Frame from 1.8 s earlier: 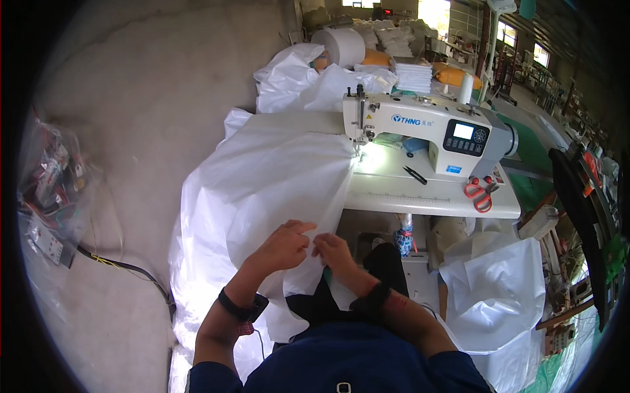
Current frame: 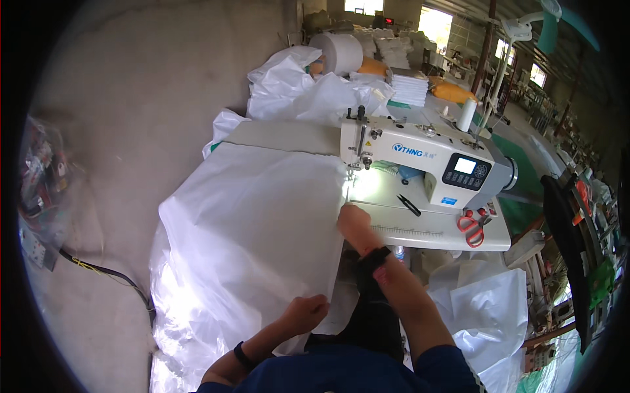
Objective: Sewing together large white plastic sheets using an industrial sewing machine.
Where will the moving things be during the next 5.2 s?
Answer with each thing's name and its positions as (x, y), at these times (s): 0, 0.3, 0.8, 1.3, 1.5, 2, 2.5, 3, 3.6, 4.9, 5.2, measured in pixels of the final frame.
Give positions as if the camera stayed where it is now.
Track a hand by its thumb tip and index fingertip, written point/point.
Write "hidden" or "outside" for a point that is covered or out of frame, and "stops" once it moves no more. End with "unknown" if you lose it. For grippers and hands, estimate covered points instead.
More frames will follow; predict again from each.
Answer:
large white plastic sheet: (258, 236) (256, 230) (260, 212) (266, 205) (267, 201) (270, 185) (268, 194) (272, 201) (275, 207) (280, 211) (273, 212)
left hand: (326, 307)/(321, 308) (328, 294)/(321, 297) (339, 261)/(338, 262) (287, 231)/(283, 225) (253, 216)/(246, 201) (257, 165)/(250, 157) (254, 209)/(250, 193) (257, 177)/(252, 176) (335, 274)/(321, 264) (326, 288)/(322, 286) (321, 280)/(314, 275)
right hand: (345, 218)/(351, 213) (341, 234)/(350, 217) (342, 234)/(350, 219) (345, 220)/(350, 208) (348, 208)/(352, 202) (351, 202)/(352, 204) (278, 272)/(273, 268) (330, 299)/(322, 306) (339, 294)/(335, 297) (323, 308)/(325, 302) (329, 302)/(333, 291)

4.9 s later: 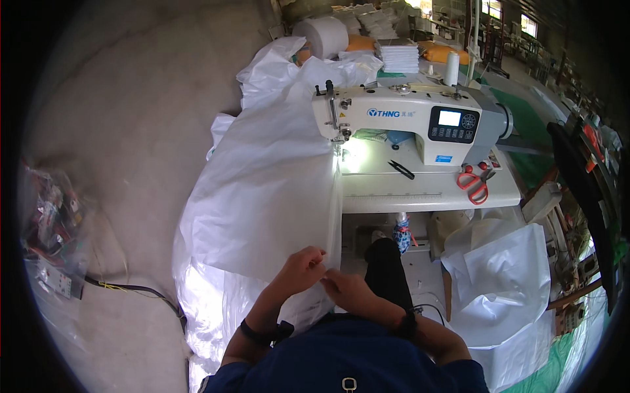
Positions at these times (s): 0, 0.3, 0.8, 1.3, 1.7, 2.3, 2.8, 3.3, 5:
large white plastic sheet: (268, 196) (264, 199) (264, 201) (258, 199) (255, 208) (258, 197) (261, 185) (260, 182) (252, 186)
left hand: (324, 264)/(319, 263) (319, 257)/(313, 253) (330, 267)/(324, 265) (313, 273)/(308, 275) (327, 287)/(321, 291) (338, 256)/(337, 259) (325, 240)/(323, 234) (279, 197)/(269, 180) (181, 197)/(185, 187)
right hand: (323, 284)/(326, 279) (328, 279)/(333, 267) (320, 310)/(318, 307) (292, 306)/(288, 304) (349, 196)/(353, 194) (341, 207)/(347, 192) (339, 214)/(346, 194) (341, 194)/(343, 184) (346, 164)/(348, 166)

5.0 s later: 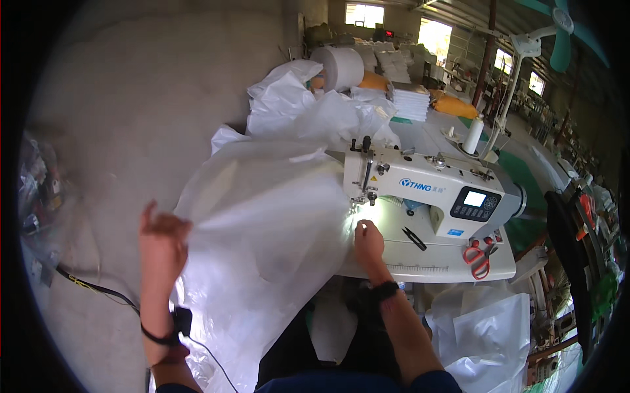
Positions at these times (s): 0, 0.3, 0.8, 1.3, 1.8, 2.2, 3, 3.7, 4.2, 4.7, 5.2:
large white plastic sheet: (261, 236) (255, 241) (259, 251) (258, 216) (260, 215) (251, 229) (258, 253) (259, 251) (262, 250) stops
left hand: (178, 233)/(185, 224) (299, 367)/(297, 364) (283, 254)/(272, 237) (273, 219)/(272, 206) (272, 211)/(273, 200) (280, 244)/(277, 226) (289, 298)/(289, 295) (266, 270)/(274, 251) (319, 316)/(319, 311) (337, 305)/(331, 302) (350, 311)/(344, 309)
right hand: (360, 224)/(361, 225) (325, 279)/(315, 286) (335, 301)/(325, 306) (252, 269)/(249, 264) (250, 307)/(241, 299) (275, 314)/(276, 308) (310, 315)/(303, 307) (316, 323)/(310, 322) (314, 320)/(309, 321) (353, 248)/(357, 254) (355, 219)/(360, 218)

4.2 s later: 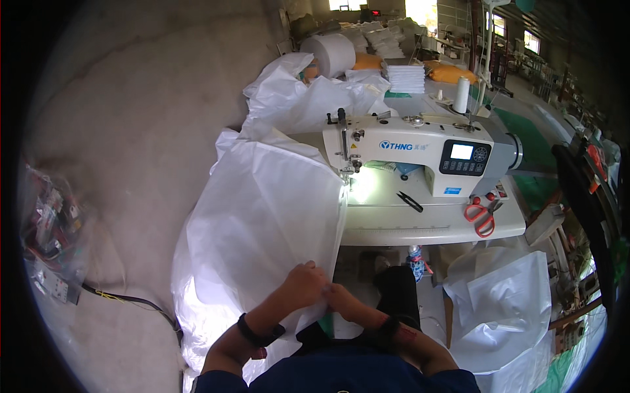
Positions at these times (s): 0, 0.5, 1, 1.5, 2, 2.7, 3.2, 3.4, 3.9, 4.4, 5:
large white plastic sheet: (264, 231) (264, 227) (266, 228) (265, 229) (266, 226) (262, 232) (263, 223) (265, 219) (268, 211) (253, 211) (265, 227)
left hand: (322, 287)/(322, 283) (338, 274)/(333, 273) (351, 279)/(346, 278) (345, 281)/(343, 279) (341, 269)/(339, 271) (347, 268)/(345, 268) (274, 247)/(264, 232) (260, 236)/(251, 223) (266, 203)/(260, 192) (270, 235)/(262, 221) (264, 208)/(261, 197)
right hand: (321, 293)/(317, 295) (352, 219)/(357, 225) (351, 191)/(357, 191) (351, 201)/(353, 197) (345, 239)/(345, 230) (349, 233)/(355, 219) (346, 223)/(349, 219) (347, 208)/(349, 211) (342, 240)/(344, 247) (289, 279)/(288, 276) (320, 311)/(317, 312)

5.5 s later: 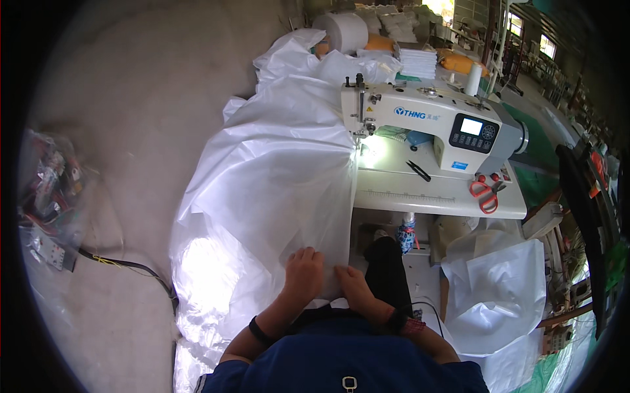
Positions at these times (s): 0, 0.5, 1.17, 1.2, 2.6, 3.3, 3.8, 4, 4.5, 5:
left hand: (325, 261)/(318, 258) (346, 294)/(342, 288) (309, 255)/(299, 244) (319, 259)/(309, 248) (313, 247)/(305, 222) (330, 274)/(327, 274) (313, 273)/(310, 266) (321, 281)/(317, 282) (345, 293)/(342, 295) (345, 270)/(338, 274)
right hand: (337, 267)/(330, 273) (340, 271)/(329, 275) (338, 281)/(330, 280) (338, 282)/(330, 280) (330, 290)/(324, 288) (329, 288)/(327, 288) (310, 285)/(307, 280) (312, 308)/(306, 303) (352, 175)/(356, 173) (357, 205)/(366, 186)

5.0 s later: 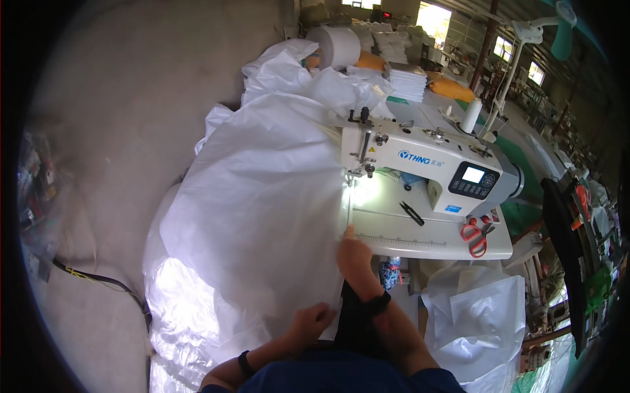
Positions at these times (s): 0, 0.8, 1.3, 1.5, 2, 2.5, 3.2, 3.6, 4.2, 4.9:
large white plastic sheet: (254, 216) (261, 199) (261, 198) (261, 196) (260, 194) (256, 196) (263, 187) (266, 184) (266, 184) (254, 190)
left hand: (333, 314)/(326, 317) (338, 278)/(339, 276) (268, 234)/(261, 212) (269, 220)/(261, 199) (271, 208)/(261, 184) (229, 204)/(233, 185) (349, 206)/(350, 197) (349, 207)/(349, 197) (348, 214)/(349, 205) (340, 218)/(340, 205)
right hand: (346, 245)/(356, 225) (339, 251)/(350, 228) (342, 244)/(350, 225) (343, 229)/(352, 213) (347, 200)/(350, 200) (348, 202)/(353, 195) (460, 204)/(460, 199) (520, 174)/(519, 174) (482, 229)/(481, 220) (359, 281)/(356, 275)

